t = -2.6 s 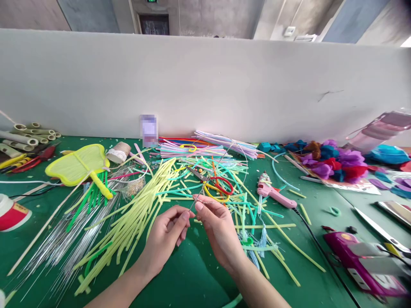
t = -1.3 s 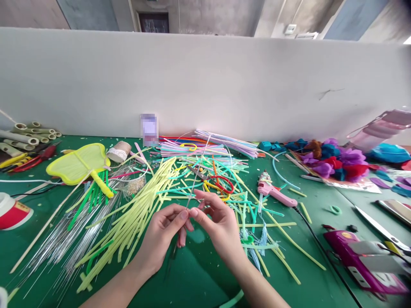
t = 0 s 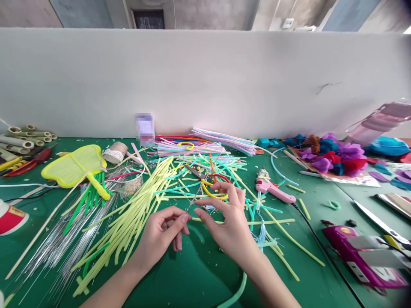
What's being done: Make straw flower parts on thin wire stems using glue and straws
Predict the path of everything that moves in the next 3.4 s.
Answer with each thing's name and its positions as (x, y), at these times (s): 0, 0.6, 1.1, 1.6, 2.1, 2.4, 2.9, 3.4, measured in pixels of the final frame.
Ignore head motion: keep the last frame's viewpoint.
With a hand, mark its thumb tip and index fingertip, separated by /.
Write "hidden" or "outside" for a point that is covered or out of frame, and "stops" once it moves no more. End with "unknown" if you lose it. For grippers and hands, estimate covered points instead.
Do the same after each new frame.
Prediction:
left hand: (190, 215)/(190, 224) (194, 219)/(195, 226) (187, 213)/(188, 215) (187, 215)/(189, 218) (190, 221)/(194, 224) (192, 219)/(194, 223) (186, 212)/(187, 217) (196, 219)/(196, 227)
right hand: (199, 207)/(196, 203) (202, 205)/(199, 209) (203, 201)/(202, 200) (199, 206)/(197, 200) (199, 206)/(196, 209) (199, 206)/(196, 207) (190, 204)/(187, 204) (193, 205)/(194, 211)

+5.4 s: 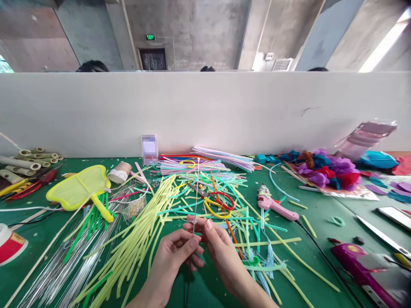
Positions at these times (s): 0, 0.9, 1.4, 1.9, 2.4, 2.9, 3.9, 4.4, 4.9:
thin wire hoop with stem: (195, 222) (195, 206) (167, 235) (161, 231) (162, 229) (162, 231) (164, 225) stops
pink hot glue gun: (273, 204) (273, 204) (273, 204) (273, 204) (273, 204) (269, 205) hidden (231, 236) (230, 237)
left hand: (200, 237)/(200, 242) (168, 216)/(171, 210) (177, 217)/(181, 209) (171, 216)/(175, 211) (168, 217)/(172, 211) (166, 217)/(171, 212) (172, 217)/(174, 214) stops
right hand: (205, 219)/(189, 220) (244, 199)/(239, 198) (194, 231)/(189, 225) (188, 235)/(184, 247) (191, 232)/(179, 244) (281, 218)/(281, 209) unknown

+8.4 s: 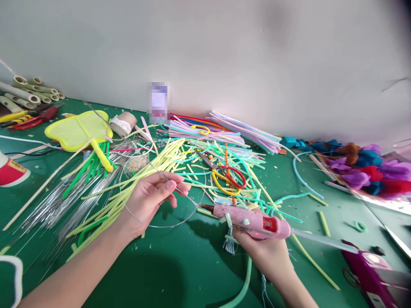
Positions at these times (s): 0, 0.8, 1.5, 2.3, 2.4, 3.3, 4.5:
left hand: (180, 182)/(182, 180) (179, 184)/(182, 182) (180, 182)/(182, 180) (182, 184)/(183, 181) (182, 184)/(183, 181) (181, 184)/(182, 181) (186, 188)/(188, 187)
right hand: (232, 224)/(230, 222) (234, 223)/(234, 223) (232, 223)/(236, 230) (229, 223)/(230, 223) (230, 223)/(231, 224) (231, 223)/(235, 231) (230, 217)/(242, 230)

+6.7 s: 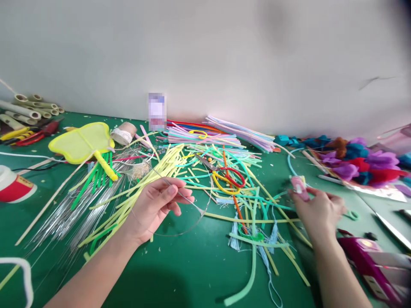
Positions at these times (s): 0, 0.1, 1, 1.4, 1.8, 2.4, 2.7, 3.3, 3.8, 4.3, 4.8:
left hand: (181, 186)/(183, 185) (181, 186)/(183, 185) (188, 190)/(189, 189) (190, 192)/(191, 190) (189, 192)/(190, 190) (190, 193)/(192, 191) (190, 193)/(192, 191) (190, 193)/(192, 191) (191, 193)/(192, 191) (189, 191)/(190, 188) (193, 194)/(194, 193)

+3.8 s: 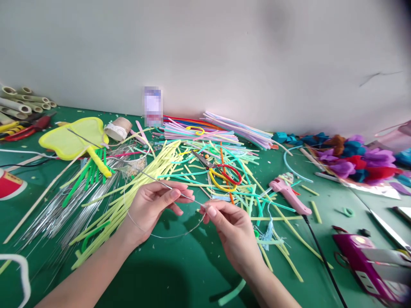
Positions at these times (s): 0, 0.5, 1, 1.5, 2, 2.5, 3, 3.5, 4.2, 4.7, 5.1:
thin wire hoop with stem: (167, 193) (170, 194) (168, 194) (168, 191) (168, 194) (170, 197) (167, 200) (173, 204) (167, 198) (167, 198) (164, 195)
pink hot glue gun: (288, 192) (288, 192) (288, 192) (288, 192) (288, 192) (288, 192) (288, 192) (288, 192) (288, 192) (286, 190) (322, 179)
left hand: (183, 190)/(185, 188) (181, 188)/(183, 185) (186, 191)/(188, 190) (178, 185)/(179, 181) (185, 190)/(187, 187) (188, 194)/(190, 191) (190, 195)/(191, 193) (194, 203)/(198, 201) (184, 190)/(185, 189) (185, 189)/(185, 187) (179, 185)/(179, 181)
right hand: (208, 208)/(204, 211) (215, 209)/(214, 201) (218, 217)/(207, 219) (212, 200)/(200, 206) (211, 204)/(200, 218) (203, 211)/(198, 223) (205, 212)/(203, 208) (206, 211)/(199, 213) (220, 194)/(199, 204) (289, 200)/(292, 197) (301, 180)/(316, 183)

